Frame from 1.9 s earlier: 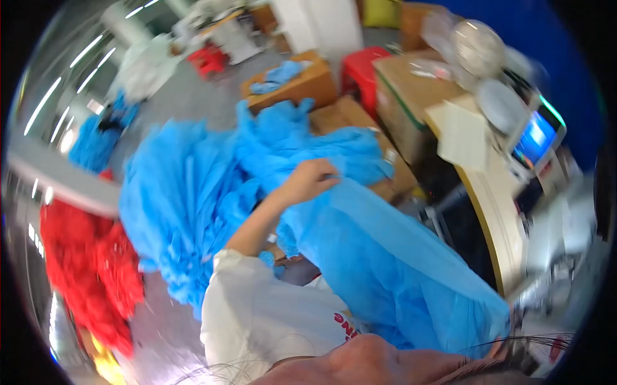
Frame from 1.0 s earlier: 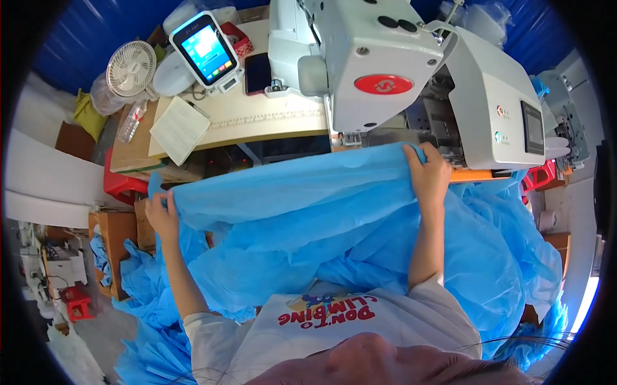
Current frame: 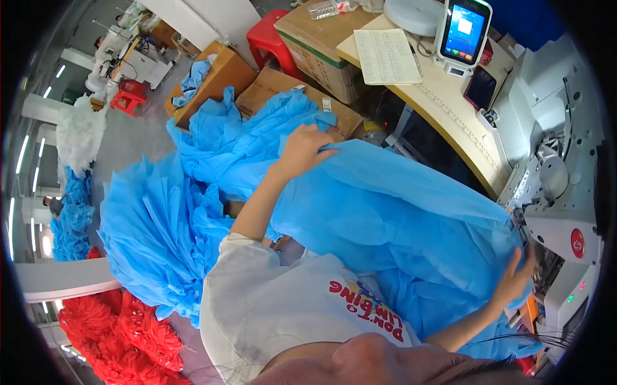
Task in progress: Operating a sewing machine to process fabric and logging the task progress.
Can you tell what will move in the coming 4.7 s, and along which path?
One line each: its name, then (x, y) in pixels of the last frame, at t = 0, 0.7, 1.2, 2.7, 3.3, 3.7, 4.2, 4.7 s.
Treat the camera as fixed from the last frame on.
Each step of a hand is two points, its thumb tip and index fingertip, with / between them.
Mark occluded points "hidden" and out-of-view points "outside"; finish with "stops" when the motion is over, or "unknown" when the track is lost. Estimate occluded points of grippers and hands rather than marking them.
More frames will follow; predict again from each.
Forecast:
blue disposable gown: (405, 217) (416, 251) (439, 236) (414, 245) (493, 359) stops
blue disposable gown: hidden hidden hidden (276, 147) (298, 192) (356, 212) (408, 235) (431, 226)
left hand: (333, 149)/(328, 145) (352, 152)/(352, 147) (371, 116)/(362, 118) (281, 148)/(278, 149) (336, 153)/(337, 165) (325, 204)/(329, 196) (367, 145)/(364, 146) (371, 131)/(374, 130)
right hand: (523, 250)/(530, 246) (485, 295)/(488, 289) (519, 268)/(519, 270) (490, 340)/(499, 334) (333, 203)/(332, 179) (415, 216)/(418, 210) (479, 287)/(465, 290) (499, 263)/(499, 256)

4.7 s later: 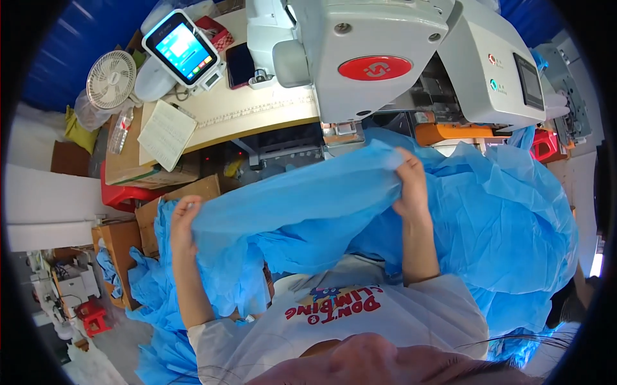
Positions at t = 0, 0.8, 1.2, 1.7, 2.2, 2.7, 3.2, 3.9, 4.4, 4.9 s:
blue disposable gown: (294, 212) (284, 196) (281, 204) (332, 215) (322, 202) (307, 195) (277, 225) (316, 219) (322, 198) (316, 193)
left hand: (196, 203)/(199, 198) (195, 216)/(195, 214) (173, 265)/(174, 261) (200, 224)/(203, 224) (179, 219)/(180, 220) (190, 205)/(188, 204) (213, 286)/(211, 289) (205, 202)/(203, 204) (212, 187)/(206, 196) (213, 197)/(210, 198)
right hand: (386, 160)/(381, 155) (376, 130)/(378, 142) (368, 133)/(382, 121) (410, 182)/(412, 172) (421, 146)/(425, 148) (436, 115)/(448, 113) (410, 119)/(415, 107) (417, 171)/(419, 171) (427, 129)/(435, 131) (444, 116)/(450, 114)

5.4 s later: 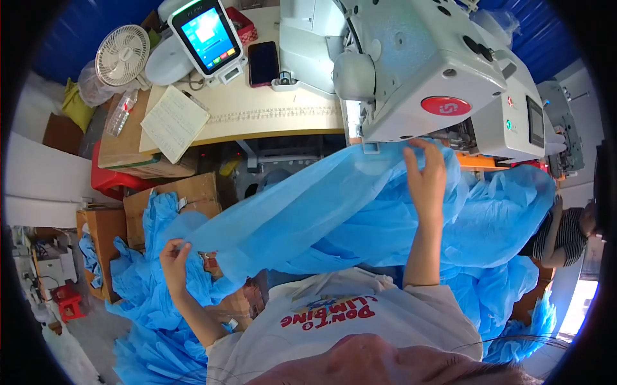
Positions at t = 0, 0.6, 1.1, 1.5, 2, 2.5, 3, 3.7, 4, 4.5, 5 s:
blue disposable gown: (323, 212) (345, 219) (336, 193) (304, 207) (337, 209) (359, 207) (475, 219) stops
blue disposable gown: hidden hidden hidden (165, 267) (170, 260) (183, 274) (202, 305) (305, 258) (338, 218) (312, 205) (271, 229)
left hand: (185, 241)/(183, 241) (200, 188)/(200, 188) (202, 182)/(195, 190) (226, 193)/(225, 194) (199, 256)/(195, 256) (188, 267)/(199, 266) (218, 323)/(219, 316) (268, 204)/(267, 202) (260, 198)/(264, 195) (209, 203)/(209, 196) (147, 238)/(148, 231)
right hand: (403, 150)/(410, 142) (428, 182)/(431, 182) (434, 150)/(440, 154) (460, 139)/(466, 133) (458, 190)/(464, 176) (491, 217)/(497, 206) (230, 288)/(218, 271) (383, 221)/(380, 218) (397, 158)/(396, 159) (390, 153)/(388, 146) (389, 149)/(398, 141)

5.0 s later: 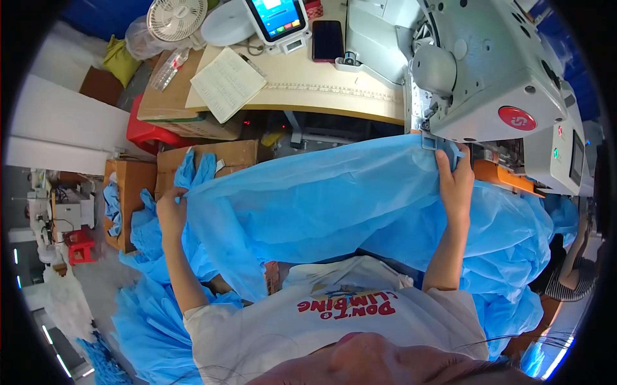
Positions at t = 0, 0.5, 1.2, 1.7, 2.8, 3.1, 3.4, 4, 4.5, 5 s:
blue disposable gown: (313, 207) (348, 219) (392, 200) (356, 203) (376, 212) (383, 203) (387, 197) (340, 215) (354, 206) (378, 206)
left hand: (177, 196)/(180, 189) (214, 158)/(215, 159) (256, 134)/(248, 144) (218, 200)/(217, 203) (226, 146)/(226, 148) (231, 144)/(224, 155) (243, 141)/(240, 141) (224, 209)/(221, 214) (223, 162)/(223, 159) (238, 143)/(239, 145)
right hand: (441, 151)/(450, 145) (475, 186)/(476, 185) (500, 168)/(507, 159) (486, 163)/(494, 156) (489, 185)/(490, 184) (489, 170)/(493, 172) (497, 155)/(502, 156) (474, 149)/(481, 142) (445, 164)/(451, 159) (487, 175)/(486, 174)

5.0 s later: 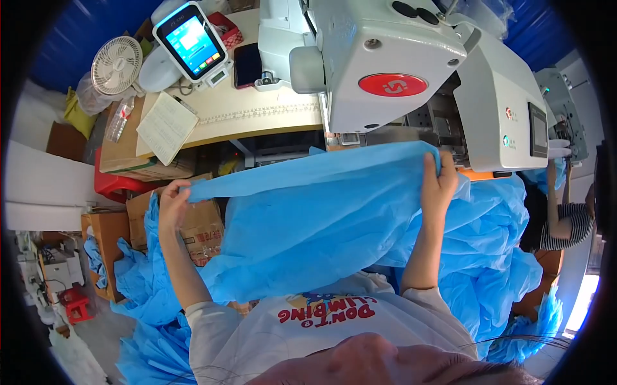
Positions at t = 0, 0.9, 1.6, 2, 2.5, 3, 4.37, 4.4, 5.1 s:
blue disposable gown: (308, 217) (335, 220) (357, 213) (352, 205) (487, 232) stops
blue disposable gown: hidden (161, 261) (168, 273) (167, 310) (208, 291) (304, 248) (273, 223) (272, 223) (307, 222)
left hand: (183, 182)/(186, 184) (197, 229)/(194, 226) (191, 250)/(195, 251) (205, 276)/(198, 264) (191, 274)/(187, 266) (236, 222)/(239, 218) (164, 225)/(167, 227) (163, 219)/(166, 221) (195, 179)/(191, 185)
right hand: (427, 156)/(427, 155) (468, 150)/(470, 148) (473, 222)/(475, 206) (442, 194)/(442, 176) (271, 222)/(271, 229) (401, 170)/(399, 171) (357, 148)/(383, 134) (354, 149)/(379, 135) (422, 151)/(429, 150)

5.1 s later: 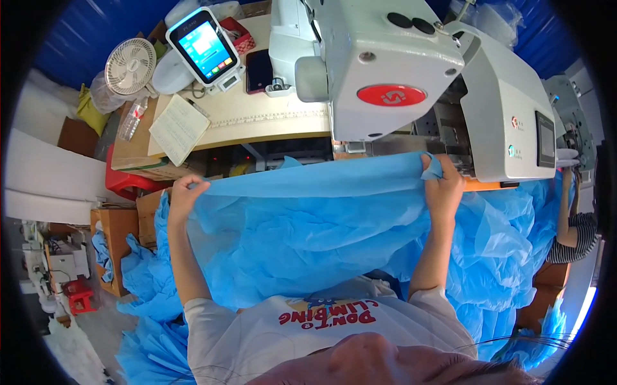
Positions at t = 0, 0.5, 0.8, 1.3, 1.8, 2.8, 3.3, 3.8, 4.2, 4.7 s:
blue disposable gown: (308, 226) (314, 217) (292, 221) (276, 231) (306, 238) (345, 208) (332, 204) (325, 229) (308, 224) (318, 218)
left hand: (205, 181)/(201, 186) (215, 189)/(210, 185) (195, 232)/(191, 235) (171, 230)/(171, 232) (179, 210)/(177, 208) (205, 203)/(202, 197) (236, 143)/(230, 141) (191, 208)/(187, 214) (174, 193)/(177, 188) (215, 179)/(213, 182)
right hand: (429, 160)/(436, 159) (449, 148)/(459, 141) (432, 151)/(440, 140) (374, 155)/(393, 145) (440, 193)/(436, 185) (441, 152)/(455, 146) (367, 163)/(384, 145) (414, 194)/(418, 185) (407, 177)/(415, 171) (447, 147)/(454, 141)

